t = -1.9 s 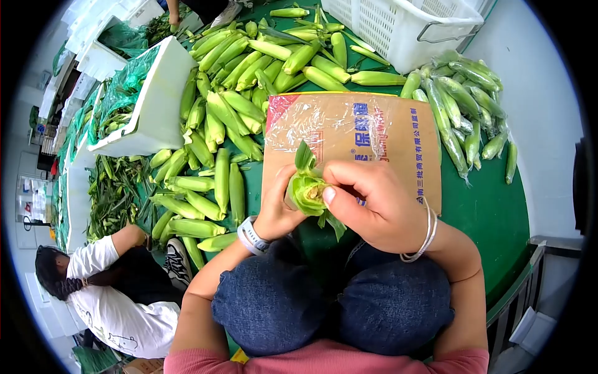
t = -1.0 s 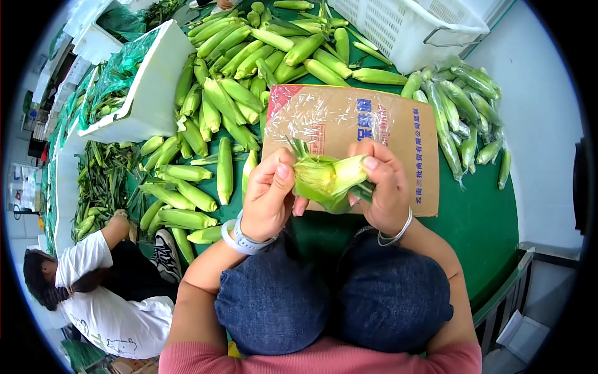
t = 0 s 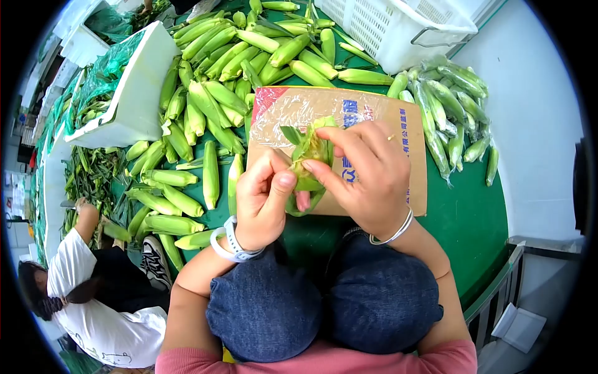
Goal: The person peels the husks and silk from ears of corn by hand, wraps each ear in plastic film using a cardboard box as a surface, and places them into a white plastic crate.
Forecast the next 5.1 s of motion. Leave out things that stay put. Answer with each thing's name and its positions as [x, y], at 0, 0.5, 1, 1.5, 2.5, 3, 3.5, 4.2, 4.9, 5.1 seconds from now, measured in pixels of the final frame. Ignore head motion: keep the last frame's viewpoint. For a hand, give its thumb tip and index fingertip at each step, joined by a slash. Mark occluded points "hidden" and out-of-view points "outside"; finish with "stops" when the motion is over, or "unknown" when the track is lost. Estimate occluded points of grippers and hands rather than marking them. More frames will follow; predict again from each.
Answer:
ear of corn in green husk: [308, 168] [304, 175] [303, 178] [298, 180] [275, 179] [282, 183] [281, 181] [279, 175] [279, 176] [267, 166]
left hand: [290, 169]/[290, 183] [263, 167]/[274, 175] [253, 169]/[268, 178] [238, 161]/[257, 168] [308, 201]/[293, 163] [303, 196]/[286, 164] [303, 188]/[286, 161] [300, 189]/[280, 154] [302, 188]/[281, 154] [296, 188]/[275, 158]
right hand: [319, 163]/[329, 140] [313, 148]/[318, 141] [325, 145]/[323, 137] [344, 146]/[337, 140] [308, 189]/[298, 177] [298, 178]/[295, 163] [298, 174]/[297, 160] [293, 166]/[295, 152] [299, 155]/[296, 147] [301, 162]/[297, 150]

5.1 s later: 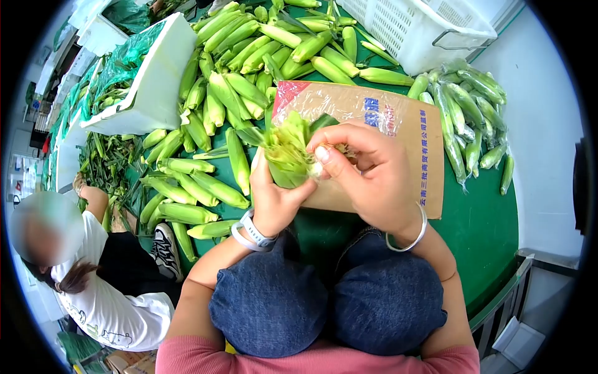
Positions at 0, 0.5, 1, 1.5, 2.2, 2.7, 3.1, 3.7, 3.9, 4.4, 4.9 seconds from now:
ear of corn in green husk: [288, 157] [295, 188] [291, 191] [289, 187] [295, 173] [304, 169] [295, 172] [296, 177] [296, 177] [282, 165] [257, 160]
tuft of corn silk: hidden hidden hidden [311, 193] [313, 175] [326, 169] [316, 174] [315, 178] [317, 175] [349, 165] hidden
left hand: [316, 181]/[296, 149] [310, 183]/[292, 157] [303, 178]/[298, 157] [311, 187]/[296, 160] [322, 196]/[309, 160] [327, 199]/[317, 163] [320, 193]/[302, 156] [310, 183]/[296, 155] [313, 188]/[302, 156] [312, 185]/[292, 155] [290, 179]/[273, 152]
right hand: [324, 152]/[321, 140] [324, 200]/[316, 191] [307, 217]/[297, 198] [304, 197]/[300, 182] [311, 177]/[313, 165] [323, 167]/[319, 158] [318, 179]/[316, 164] [304, 181]/[307, 170] [303, 179]/[307, 168] [344, 169]/[337, 160] [356, 91]/[358, 95]

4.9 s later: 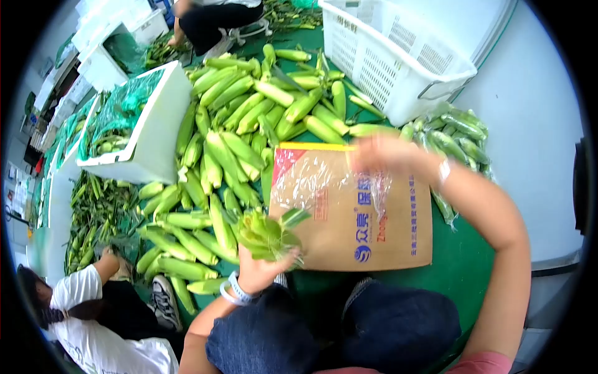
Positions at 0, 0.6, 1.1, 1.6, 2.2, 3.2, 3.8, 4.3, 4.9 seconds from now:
ear of corn in green husk: [266, 236] [274, 256] [303, 315] [359, 235] [371, 184] [356, 250] [363, 245] [281, 316] [347, 261]
clear plastic film: [322, 178] [322, 178] [322, 178] [322, 178] [353, 165] [344, 189] [352, 193] [335, 181] [326, 184]
left hand: [297, 252]/[280, 228] [315, 261]/[299, 236] [239, 224]/[270, 257] [317, 240]/[315, 206] [343, 196]/[351, 172] [354, 244]/[338, 230] [336, 251]/[352, 231] [226, 291]/[268, 277] [342, 237]/[318, 235]
right hand: [352, 164]/[354, 167] [302, 285]/[291, 239] [322, 274]/[327, 240] [364, 234]/[365, 210] [375, 171]/[370, 163] [348, 235]/[348, 215] [369, 158]/[368, 155] [364, 204]/[364, 194] [379, 253]/[382, 235]

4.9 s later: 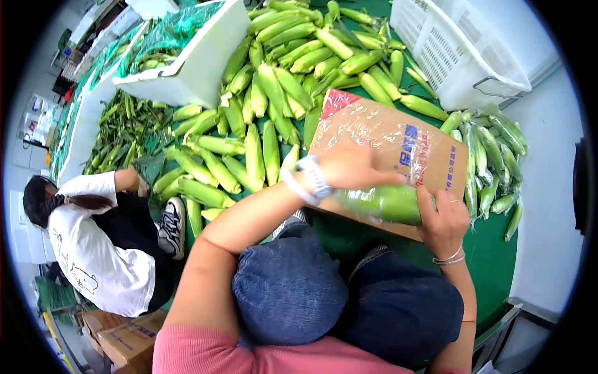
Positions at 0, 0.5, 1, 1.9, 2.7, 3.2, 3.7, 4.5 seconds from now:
ear of corn in green husk: [388, 204] [485, 185] [495, 197] hidden hidden hidden hidden hidden
ear of corn in green husk: [254, 155] [255, 151] [284, 152] [442, 142] [396, 195] [418, 163] [314, 176] [463, 165]
clear plastic film: [374, 133] [374, 133] [374, 133] [395, 134] [391, 145] [387, 125] [373, 130] [373, 130]
left hand: [384, 183]/[360, 176] [261, 153]/[244, 147] [298, 179]/[286, 140] [398, 139]/[409, 122] [375, 214]/[377, 183] [394, 174]/[405, 151] [302, 171]/[318, 167] [302, 125]/[304, 127]
right hand: [415, 212]/[424, 191] [475, 212]/[488, 204] [448, 176]/[451, 182] [402, 130]/[414, 108] [388, 166]/[390, 157] [419, 133]/[419, 126] [385, 177]/[392, 158] [472, 188]/[484, 177]

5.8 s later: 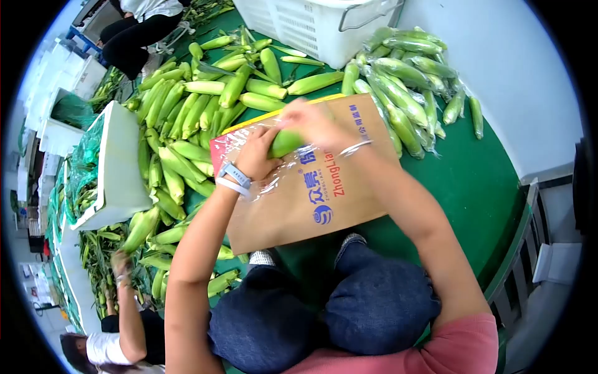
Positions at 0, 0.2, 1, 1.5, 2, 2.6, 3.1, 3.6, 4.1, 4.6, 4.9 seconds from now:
ear of corn in green husk: [287, 142] [266, 142] [263, 196] [303, 221] [205, 252] [266, 189] [318, 145] [384, 90] hidden hidden hidden
ear of corn in green husk: hidden hidden hidden hidden hidden hidden hidden [236, 221] [161, 196] [302, 133] [266, 141]
clear plastic film: [276, 140] [267, 156] [275, 156] [279, 172] [263, 152] [263, 152] [263, 152] [263, 152] [263, 152] [290, 145] [264, 151]
left hand: [275, 158]/[278, 130] [257, 180]/[242, 175] [299, 216]/[285, 183] [286, 235]/[302, 206] [198, 243]/[219, 234] [221, 174]/[219, 187] [231, 198]/[292, 239] [243, 242]/[232, 242] [187, 220]/[179, 205] [284, 159]/[280, 128] [252, 182]/[239, 176]
right hand: [293, 128]/[282, 118] [263, 155]/[255, 128] [256, 153]/[254, 145] [293, 122]/[291, 114] [289, 216]/[283, 191] [319, 181]/[307, 166] [355, 145]/[361, 134] [396, 106]/[397, 94] [336, 150]/[355, 148] [323, 115]/[314, 111] [280, 144]/[268, 122]

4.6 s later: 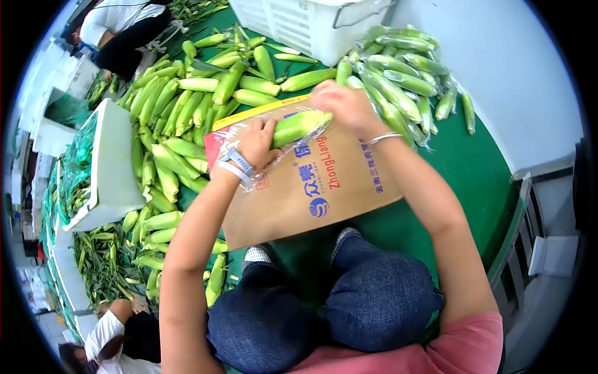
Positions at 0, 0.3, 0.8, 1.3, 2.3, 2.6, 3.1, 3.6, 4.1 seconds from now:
ear of corn in green husk: [297, 127] [261, 135] [297, 212] [277, 145] [213, 213] [261, 228] [440, 57] hidden hidden
ear of corn in green husk: [200, 245] [200, 245] [200, 245] [200, 245] [200, 245] [200, 245] [205, 235] [193, 187] [199, 179]
clear plastic film: [285, 138] [259, 145] [276, 171] [258, 133] [267, 140] stops
left hand: [280, 153]/[275, 122] [248, 176]/[234, 170] [244, 262]/[240, 270] [312, 159]/[290, 125] [182, 201]/[177, 198] [239, 221]/[253, 227] [193, 226]/[200, 227] [228, 210]/[197, 177] [232, 206]/[194, 174]
right hand: [319, 109]/[309, 105] [275, 138]/[264, 115] [316, 217]/[306, 196] [283, 100]/[288, 88] [261, 231]/[253, 213] [288, 194]/[275, 186] [429, 72]/[442, 65] [290, 190]/[282, 166] [316, 164]/[323, 153]

